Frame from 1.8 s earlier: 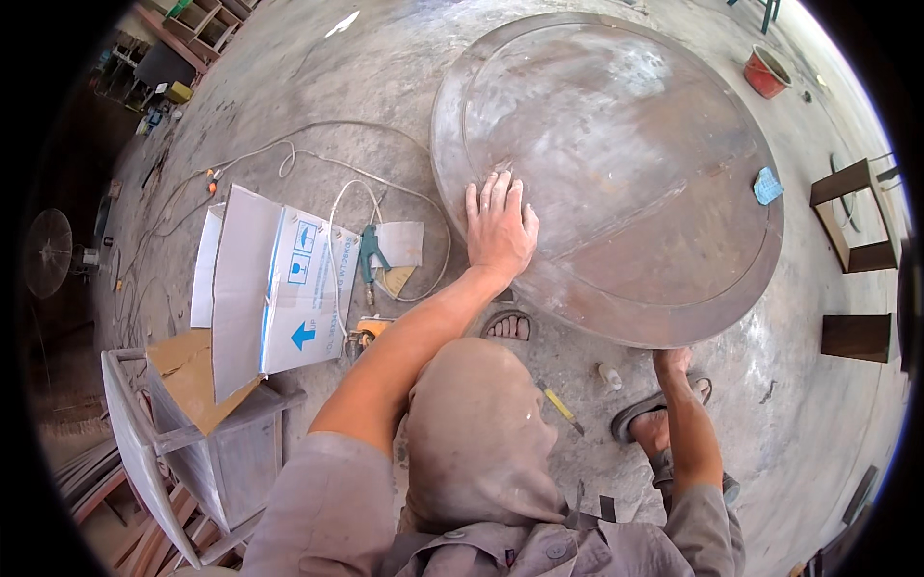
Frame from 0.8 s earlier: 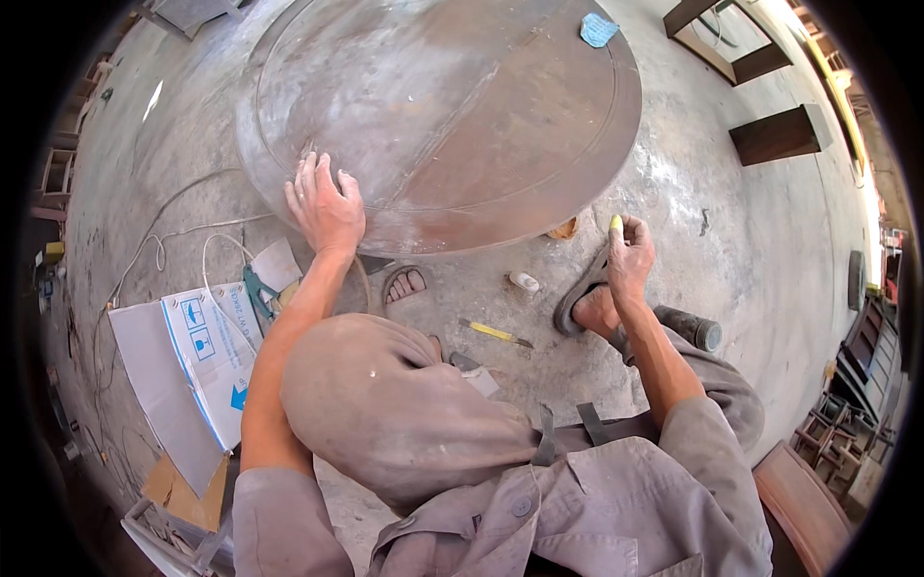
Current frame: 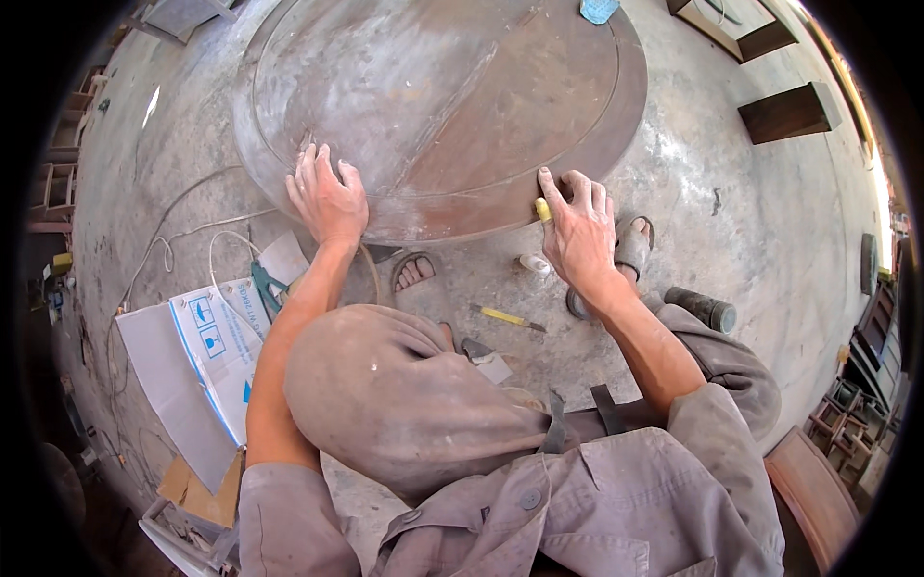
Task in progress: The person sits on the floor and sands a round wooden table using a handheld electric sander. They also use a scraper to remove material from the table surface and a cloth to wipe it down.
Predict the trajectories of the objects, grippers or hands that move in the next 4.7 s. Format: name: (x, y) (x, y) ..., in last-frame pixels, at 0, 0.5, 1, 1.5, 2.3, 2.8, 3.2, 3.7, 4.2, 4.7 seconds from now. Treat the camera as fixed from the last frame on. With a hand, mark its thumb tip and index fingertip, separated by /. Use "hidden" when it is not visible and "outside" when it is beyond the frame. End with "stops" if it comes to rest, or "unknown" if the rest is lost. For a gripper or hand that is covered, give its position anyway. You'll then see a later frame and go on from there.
small white glue bottle: (534, 264) (534, 264) (534, 264) (534, 264) (534, 264) (543, 264) (557, 253) (578, 210) (568, 207) (568, 205)
right hand: (544, 208)/(546, 172) (540, 205)/(549, 167) (540, 219)/(551, 173) (549, 233)/(564, 184) (528, 321)/(521, 295) (539, 270)/(542, 251) (549, 261)/(559, 247) (582, 224)/(583, 204) (577, 216)/(573, 207) (579, 212)/(576, 208)

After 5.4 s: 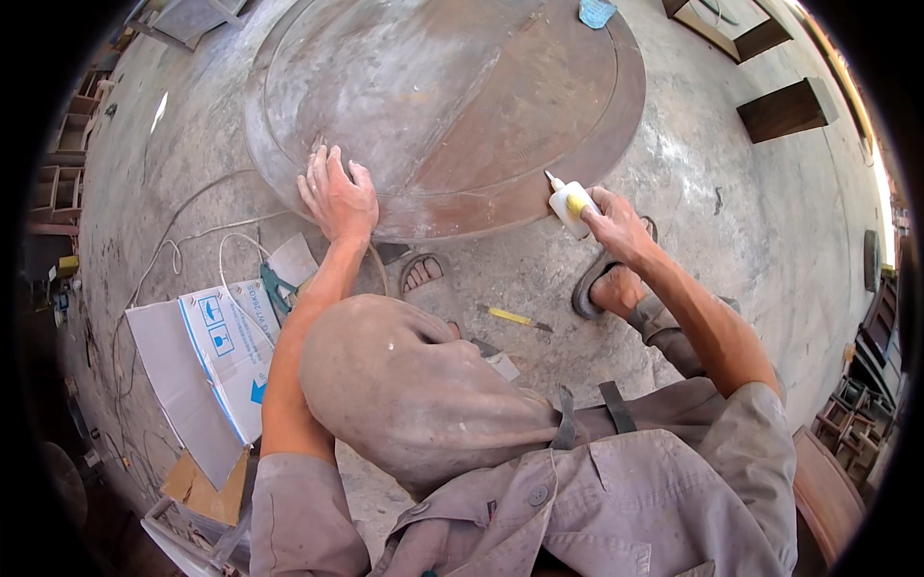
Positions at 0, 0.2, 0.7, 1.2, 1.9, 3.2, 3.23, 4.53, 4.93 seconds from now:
small white glue bottle: (570, 203) (570, 204) (579, 218) (585, 227) (584, 226) (600, 196) (594, 189) (564, 165) (578, 191)
right hand: (582, 208)/(579, 204) (581, 211)/(579, 208) (589, 226)/(584, 225) (595, 235)/(586, 226) (593, 236)/(585, 227) (601, 211)/(606, 191) (596, 205)/(602, 183) (570, 182)/(575, 157) (586, 205)/(591, 182)

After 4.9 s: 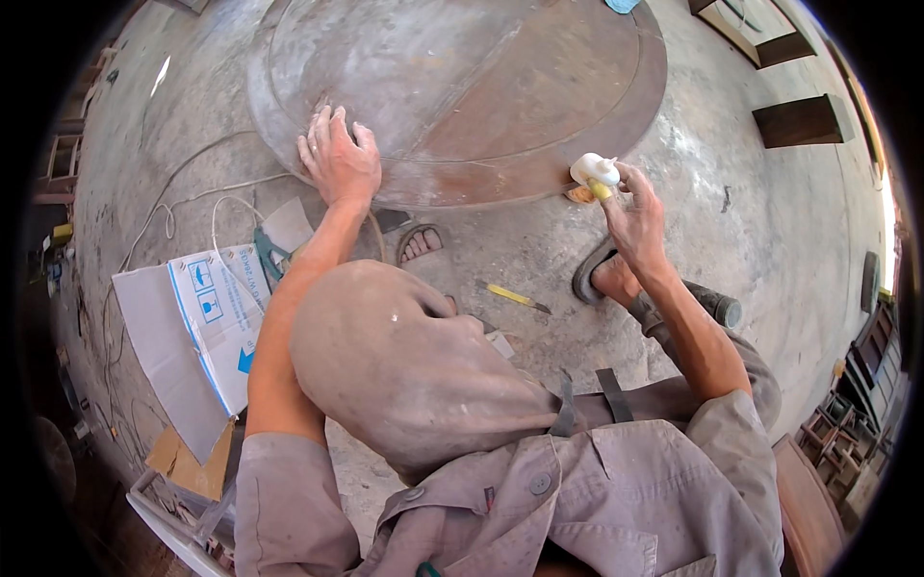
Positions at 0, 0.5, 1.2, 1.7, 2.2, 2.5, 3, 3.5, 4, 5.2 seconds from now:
small white glue bottle: (593, 172) (596, 175) (547, 248) stops
folded dark gray sandpaper: (485, 325) (485, 325) (485, 325) (485, 325) (485, 325) (483, 322) (643, 152) (620, 133) (611, 146) (612, 157)
right hand: (599, 187)/(606, 164) (600, 191)/(614, 170) (547, 258)/(552, 243) (529, 307)/(531, 304) (494, 337)/(494, 321) (491, 329)/(490, 316) (638, 183)/(640, 163) (634, 162)/(628, 143) (631, 165)/(618, 141) (625, 175)/(617, 146)

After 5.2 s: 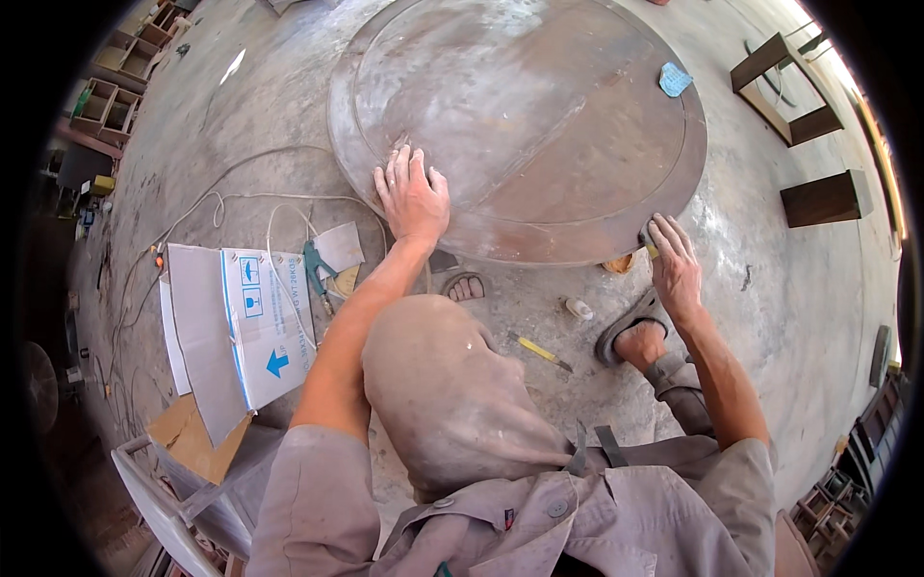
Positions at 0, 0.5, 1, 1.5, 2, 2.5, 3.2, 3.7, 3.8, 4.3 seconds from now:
folded dark gray sandpaper: (650, 235) (637, 234) (609, 234) (603, 238) (610, 253) (607, 261) (605, 209) (595, 218) (605, 211) (573, 253)
right hand: (658, 250)/(654, 223) (643, 249)/(642, 221) (623, 252)/(616, 218) (615, 260)/(607, 222) (619, 279)/(610, 241) (625, 279)/(616, 245) (614, 231)/(607, 201) (611, 235)/(602, 205) (616, 232)/(608, 202) (587, 267)/(576, 241)

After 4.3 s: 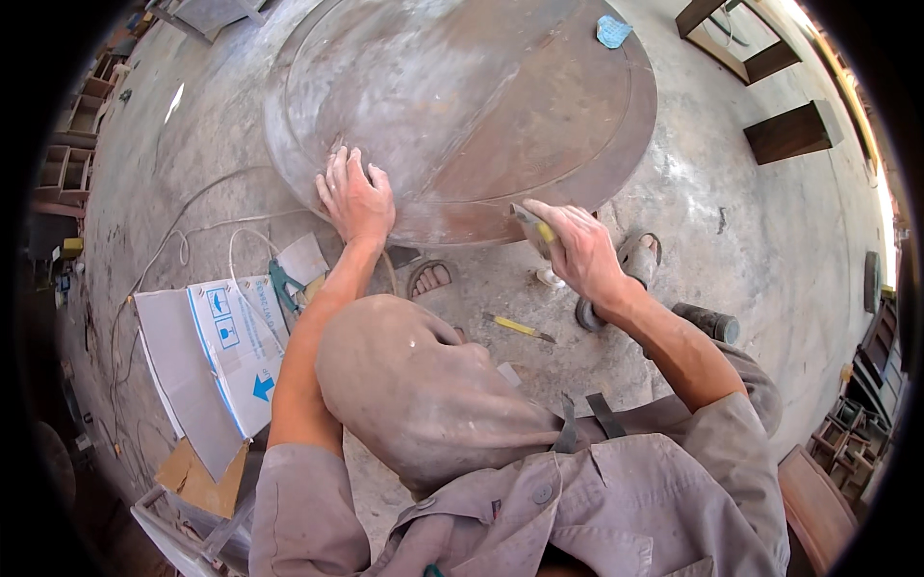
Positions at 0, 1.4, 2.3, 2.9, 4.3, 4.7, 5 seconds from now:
yellow-handled scraper blade: (518, 327) hidden (580, 293) (601, 213) (591, 221) stops
folded dark gray sandpaper: (528, 224) (569, 90) stops
right hand: (547, 235)/(530, 211) (508, 327)/(497, 303) (591, 304)/(575, 273) (629, 230)/(598, 210) (619, 241)/(588, 216) (613, 247)/(585, 213) (608, 245)/(585, 212)

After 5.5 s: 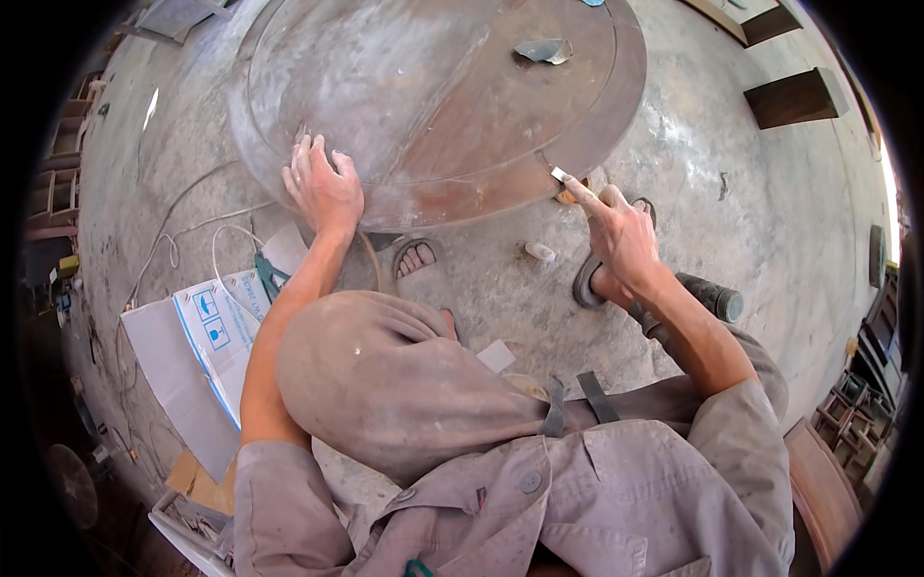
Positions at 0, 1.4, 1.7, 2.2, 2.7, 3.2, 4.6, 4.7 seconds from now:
yellow-handled scraper blade: (573, 185) (562, 179) (557, 174) (552, 171) (563, 187) (558, 170) (566, 144) (573, 143)
right hand: (593, 212)/(566, 177) (585, 214)/(558, 175) (579, 207)/(554, 169) (572, 206)/(551, 167) (581, 213)/(558, 177) (578, 203)/(555, 166) (597, 165)/(560, 135) (596, 165)/(558, 135)

